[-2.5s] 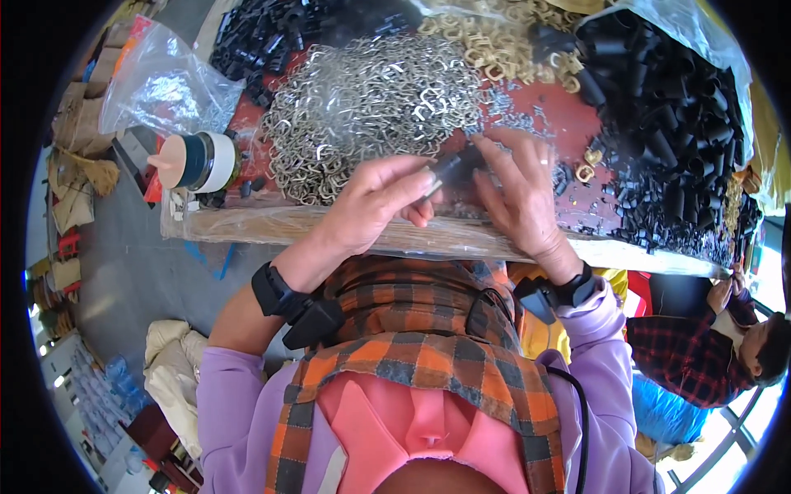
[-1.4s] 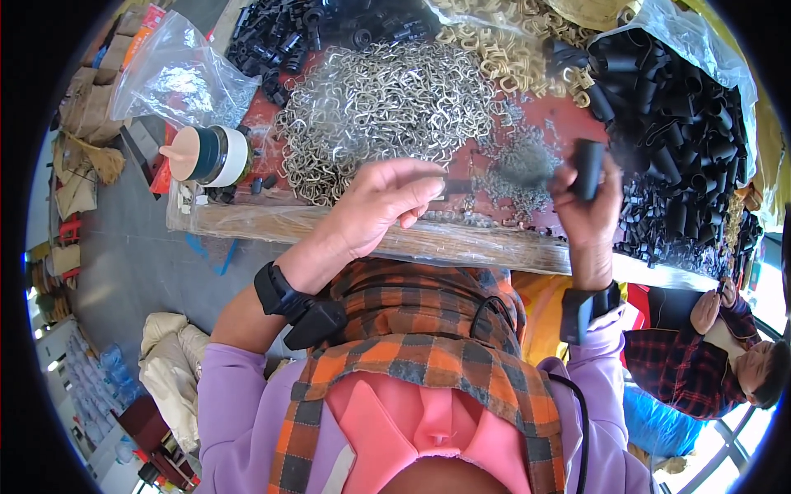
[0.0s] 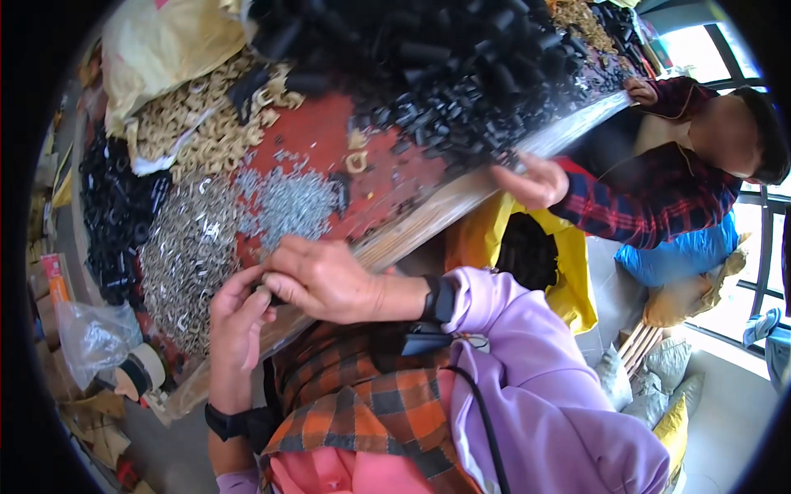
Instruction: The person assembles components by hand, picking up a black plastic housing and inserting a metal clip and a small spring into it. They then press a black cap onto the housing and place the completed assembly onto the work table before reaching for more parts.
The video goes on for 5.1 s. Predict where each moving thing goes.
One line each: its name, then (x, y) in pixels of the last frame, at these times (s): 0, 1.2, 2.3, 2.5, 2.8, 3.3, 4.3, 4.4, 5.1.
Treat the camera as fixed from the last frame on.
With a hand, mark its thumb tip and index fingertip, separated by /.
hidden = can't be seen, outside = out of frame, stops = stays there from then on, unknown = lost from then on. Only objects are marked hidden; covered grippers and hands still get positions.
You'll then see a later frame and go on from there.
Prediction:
black plastic tube housing: (277, 295) (358, 234) (331, 231) (326, 247) (335, 262) (367, 280) (337, 319) (338, 316) (358, 286)
black plastic latch insert: (258, 287) (321, 220) (297, 206) (306, 216) (320, 230) (355, 248) (316, 294) (315, 293) (333, 259)
left hand: (261, 290)/(260, 267) (330, 227)/(315, 191) (295, 205)/(299, 192) (301, 216)/(312, 206) (317, 235)/(321, 225) (357, 247)/(353, 240) (316, 299)/(319, 281) (314, 298)/(319, 280) (333, 262)/(336, 242)
right hand: (273, 281)/(277, 268) (385, 279)/(340, 206) (365, 272)/(334, 189) (388, 282)/(367, 208) (394, 254)/(398, 216) (389, 236)/(384, 226) (402, 251)/(404, 219) (404, 251)/(405, 218) (411, 307)/(418, 221)

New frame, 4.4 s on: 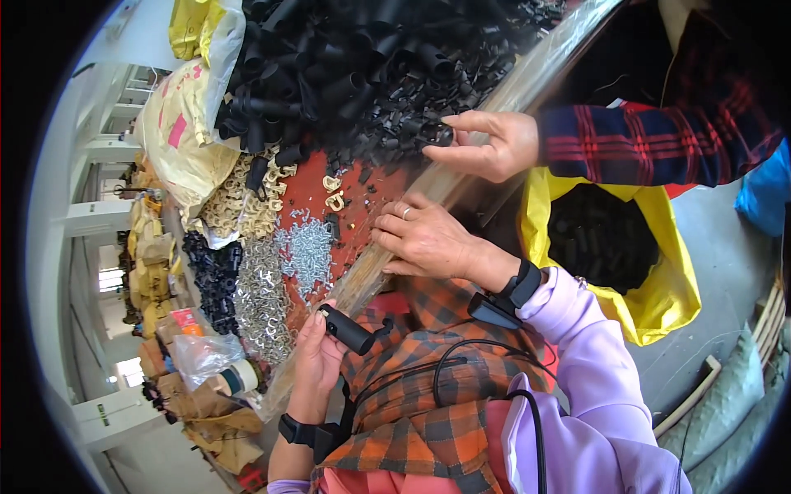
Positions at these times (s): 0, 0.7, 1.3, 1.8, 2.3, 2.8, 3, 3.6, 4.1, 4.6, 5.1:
black plastic tube housing: (347, 330) (354, 304) (325, 332) (321, 331) hidden hidden hidden hidden hidden hidden hidden
black plastic latch insert: (324, 312) (330, 284) hidden hidden hidden hidden hidden hidden hidden hidden hidden
black plastic latch insert: hidden hidden hidden hidden hidden (225, 257) (239, 246) (243, 288) (283, 336) (288, 318) (302, 298)
left hand: (319, 316)/(331, 302) (326, 287)/(335, 270) (307, 305)/(320, 287) (307, 321)/(317, 299) (290, 321)/(293, 296) (229, 264)/(223, 261) (237, 252)/(231, 251) (230, 289)/(232, 281) (270, 339)/(281, 330) (282, 323)/(293, 311) (307, 299)/(306, 294)
right hand: (391, 266)/(380, 237) (365, 319)/(335, 244) (322, 354)/(287, 300) (307, 348)/(293, 319) (491, 241)/(490, 228) (602, 210)/(611, 195) (571, 191)/(577, 172) (344, 271)/(339, 265) (342, 277)/(342, 269) (318, 271)/(320, 269) (303, 287)/(305, 291)

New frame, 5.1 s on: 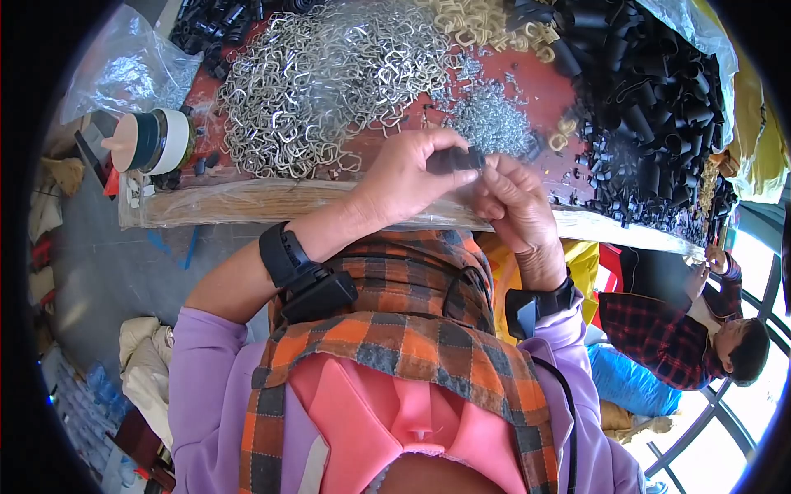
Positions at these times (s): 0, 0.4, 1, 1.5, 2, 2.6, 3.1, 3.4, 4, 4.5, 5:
black plastic latch insert: (455, 161) (450, 150) (450, 150) (446, 149) (446, 145) (447, 141) (476, 165) (478, 171) (382, 161) (358, 142) (394, 152)
right hand: (492, 167)/(481, 168) (488, 164)/(476, 166) (488, 171)/(478, 177) (480, 173)/(475, 175) (485, 170)/(478, 170) (497, 167)/(495, 167) (475, 188)/(478, 186) (473, 201)/(475, 197) (429, 170)/(429, 159) (403, 151)/(402, 143) (417, 175)/(417, 156)

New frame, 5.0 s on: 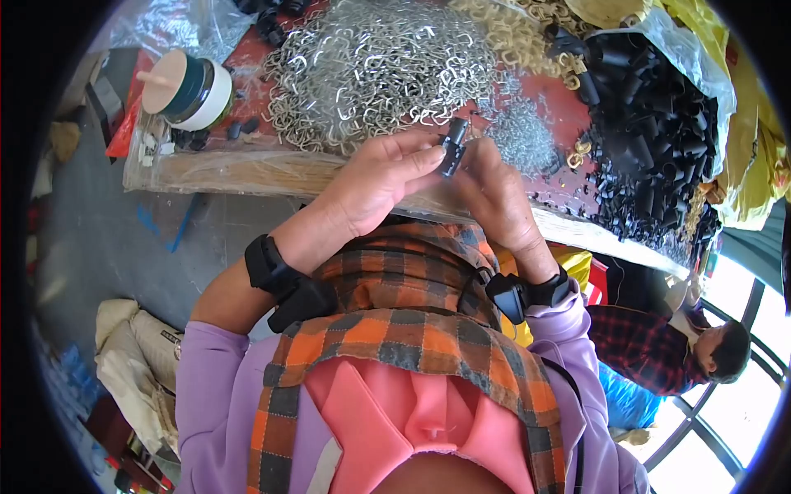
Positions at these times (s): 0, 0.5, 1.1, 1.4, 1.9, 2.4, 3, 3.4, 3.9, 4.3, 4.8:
black plastic latch insert: (452, 147) (479, 153) (447, 150) (439, 145) (439, 142) stops
left hand: (435, 149)/(451, 141) (462, 158)/(480, 156) (437, 150)/(445, 146) (432, 145)/(439, 144) (425, 135)/(432, 154) (432, 143)/(439, 143) (432, 142)/(439, 141) (422, 141)/(431, 142) stops
right hand: (461, 172)/(463, 155) (499, 176)/(488, 175) (665, 255)/(662, 252) (660, 264)/(657, 261) (659, 264)/(656, 262) (660, 255)/(655, 253) (671, 245)/(667, 244) (670, 243)/(666, 242) (668, 239)/(665, 238) (666, 234)/(664, 233) (664, 242)/(664, 238)

